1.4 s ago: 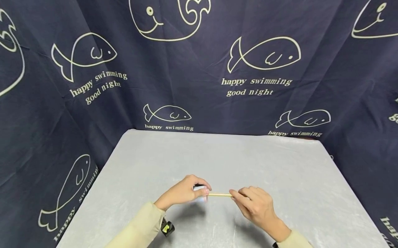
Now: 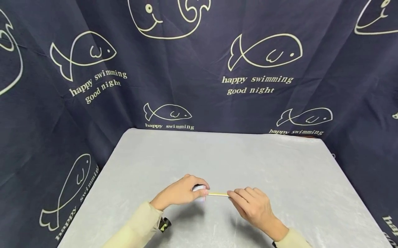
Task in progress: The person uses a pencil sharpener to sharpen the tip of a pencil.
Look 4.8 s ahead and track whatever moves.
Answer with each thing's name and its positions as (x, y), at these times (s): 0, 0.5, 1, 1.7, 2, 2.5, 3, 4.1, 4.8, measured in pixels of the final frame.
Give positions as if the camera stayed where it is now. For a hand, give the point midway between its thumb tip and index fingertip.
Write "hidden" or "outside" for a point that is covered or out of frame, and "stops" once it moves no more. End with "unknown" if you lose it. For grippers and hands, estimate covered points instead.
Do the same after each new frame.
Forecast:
pink and blue pencil sharpener: (200, 193) (205, 199) (205, 201) (197, 198) (203, 196) (203, 199) (198, 185) (203, 204) (198, 188)
yellow pencil: (224, 195) (226, 201) (226, 204) (222, 198) (225, 199) (223, 204) (221, 188) (224, 204) (221, 191)
left hand: (213, 193) (218, 200) (217, 201) (212, 196) (216, 199) (216, 199) (208, 185) (217, 204) (211, 189)
right hand: (232, 194) (231, 206) (232, 208) (234, 196) (230, 203) (234, 207) (232, 190) (231, 209) (234, 194)

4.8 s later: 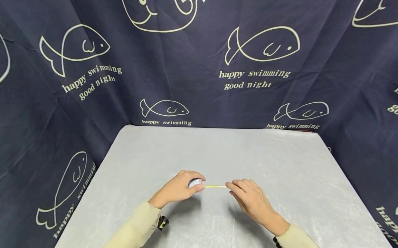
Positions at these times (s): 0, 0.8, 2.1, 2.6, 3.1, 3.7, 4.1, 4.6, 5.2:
pink and blue pencil sharpener: (196, 184) (200, 193) (203, 194) (199, 184) (201, 191) (203, 189) (197, 186) (199, 190) (199, 191)
yellow pencil: (220, 187) (221, 193) (222, 198) (221, 186) (222, 190) (222, 193) (219, 187) (221, 193) (220, 190)
left hand: (209, 185) (213, 192) (215, 196) (211, 185) (213, 191) (214, 193) (210, 186) (212, 193) (212, 190)
right hand: (232, 189) (229, 195) (231, 202) (232, 186) (228, 193) (228, 197) (228, 188) (226, 195) (227, 192)

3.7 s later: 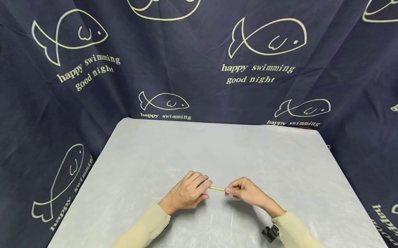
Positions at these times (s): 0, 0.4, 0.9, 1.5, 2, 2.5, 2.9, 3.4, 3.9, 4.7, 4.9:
pink and blue pencil sharpener: (203, 186) (197, 182) (200, 186) (200, 187) (200, 184) (200, 185) (200, 185) (200, 186) (197, 185) (193, 178) (190, 176)
yellow pencil: (223, 189) (220, 183) (222, 189) (221, 187) (220, 186) (222, 195) (223, 193) (223, 189) (224, 189) (239, 174) (243, 174)
left hand: (215, 190) (210, 183) (213, 190) (213, 187) (213, 187) (215, 196) (215, 192) (212, 188) (208, 186) (200, 180) (197, 178)
right hand: (229, 194) (229, 185) (227, 192) (228, 189) (229, 189) (229, 198) (231, 197) (235, 195) (238, 196) (251, 183) (253, 183)

